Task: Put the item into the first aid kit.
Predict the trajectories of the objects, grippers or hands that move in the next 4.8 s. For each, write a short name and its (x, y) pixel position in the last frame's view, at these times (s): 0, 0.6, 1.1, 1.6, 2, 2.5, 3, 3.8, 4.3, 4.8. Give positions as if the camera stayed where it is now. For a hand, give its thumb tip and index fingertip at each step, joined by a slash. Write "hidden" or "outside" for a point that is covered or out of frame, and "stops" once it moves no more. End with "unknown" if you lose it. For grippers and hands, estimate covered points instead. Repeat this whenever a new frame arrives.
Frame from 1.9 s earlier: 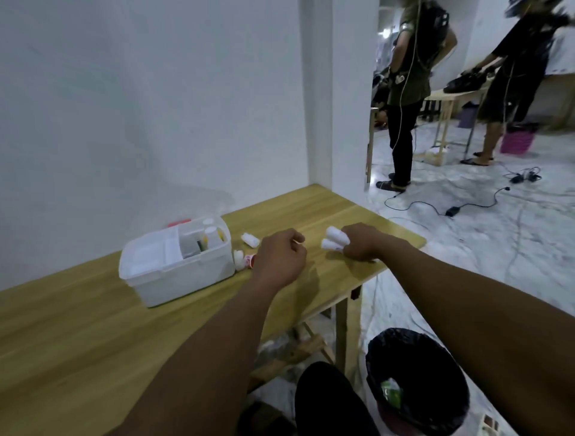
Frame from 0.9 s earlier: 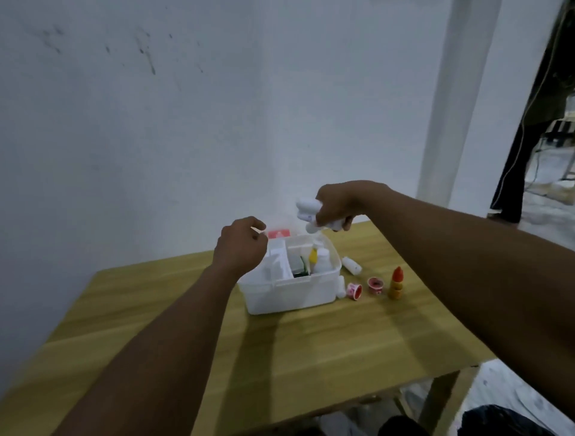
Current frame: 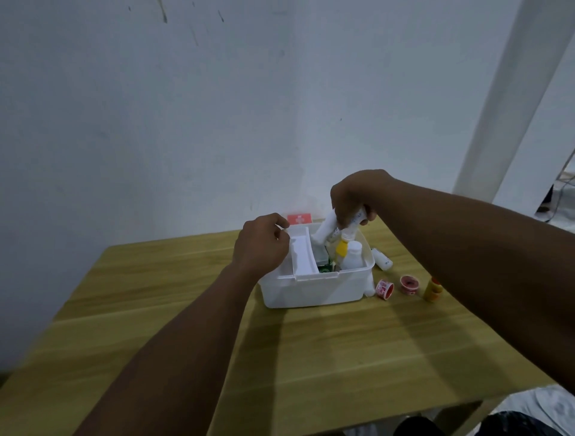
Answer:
bunch of white tubes: (334, 227) (333, 223) (342, 229) (330, 238) (329, 240) (332, 245) (321, 241) stops
left hand: (279, 230)/(287, 225) (281, 233)/(289, 226) (279, 234)/(289, 229) (278, 233)/(287, 228) (278, 234)/(286, 230) (276, 232)/(284, 230) (265, 234)/(272, 234) (260, 236)/(268, 232) (301, 245)/(305, 238) (288, 260)/(290, 250)
right hand: (342, 226)/(349, 216) (336, 209)/(351, 205) (340, 214)/(347, 206) (331, 233)/(332, 218) (330, 239)/(328, 223) (327, 236)/(328, 228) (324, 226)/(316, 227) (339, 220)/(320, 227) (405, 250)/(399, 243) (439, 282)/(434, 277)

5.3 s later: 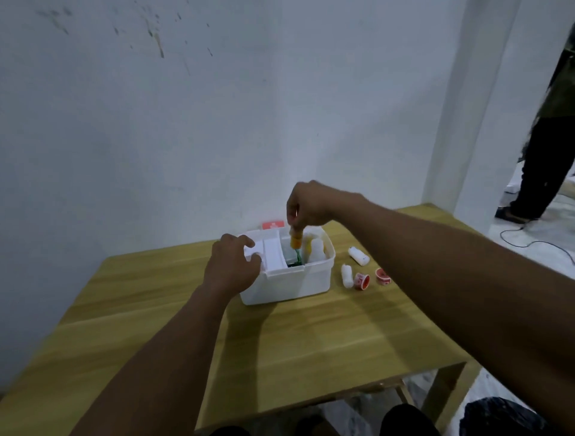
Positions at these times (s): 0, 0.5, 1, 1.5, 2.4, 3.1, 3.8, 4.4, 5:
small orange bottle with red cap: (296, 237) (303, 257) stops
red and white tape roll: (361, 281) (361, 281) (361, 281) (361, 281) (363, 283) (364, 285) (297, 210) (242, 260) (239, 266)
red and white tape roll: (383, 277) (383, 277) (383, 277) (383, 277) (383, 277) hidden hidden (250, 249) hidden
left hand: (258, 253)/(254, 243) (253, 252)/(250, 243) (253, 252)/(251, 244) (253, 253)/(251, 245) (298, 252)/(295, 242) (280, 255)/(280, 246) (225, 244)/(237, 247) (201, 244)/(224, 246) (202, 246)/(225, 248)
right hand: (295, 233)/(294, 226) (304, 256)/(299, 243) (299, 251)/(301, 244) (302, 256)/(301, 246) (362, 275)/(363, 265) (362, 300)/(359, 286) (293, 224)/(294, 212) (236, 272)/(237, 256) (240, 265)/(239, 261)

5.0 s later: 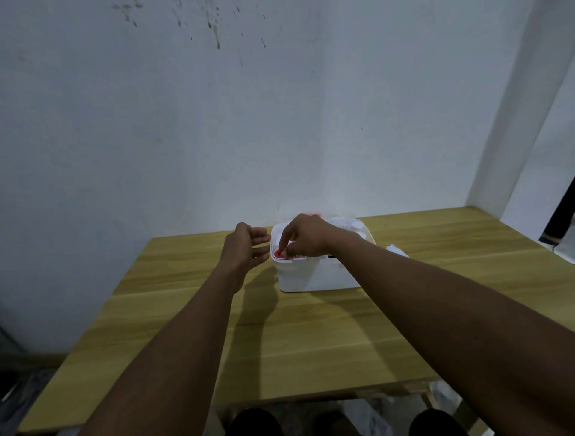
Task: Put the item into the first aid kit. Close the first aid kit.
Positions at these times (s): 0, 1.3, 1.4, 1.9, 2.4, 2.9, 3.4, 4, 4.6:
white gauze roll: hidden (386, 279) (383, 250) (388, 239) (288, 226) (283, 238) stops
left hand: (247, 232)/(267, 235) (287, 235)/(286, 225) (286, 233)/(285, 224) (264, 225)/(269, 222) (252, 223)/(266, 227) (249, 221)/(262, 227) (252, 216)/(264, 224) (275, 209)/(275, 223) (258, 188)/(271, 199)
right hand: (281, 252)/(280, 249) (383, 277)/(388, 267) (382, 258)/(391, 251) (385, 244)/(396, 241) (284, 225)/(295, 217) (278, 233)/(287, 229) (301, 203)/(309, 207) (354, 215)/(357, 217) (361, 201)/(358, 198)

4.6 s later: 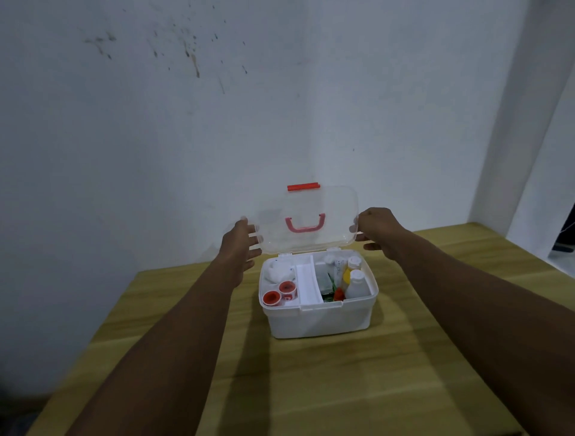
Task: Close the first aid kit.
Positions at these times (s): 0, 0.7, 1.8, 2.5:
white first aid kit with clear lid: (318, 291) (320, 298) (319, 297) (316, 240)
left hand: (245, 220)/(260, 230) (278, 267)/(263, 255) (318, 317)/(272, 268) (305, 241)/(281, 225)
right hand: (355, 229)/(353, 226) (351, 259)/(359, 252) (333, 304)/(363, 244) (334, 235)/(348, 211)

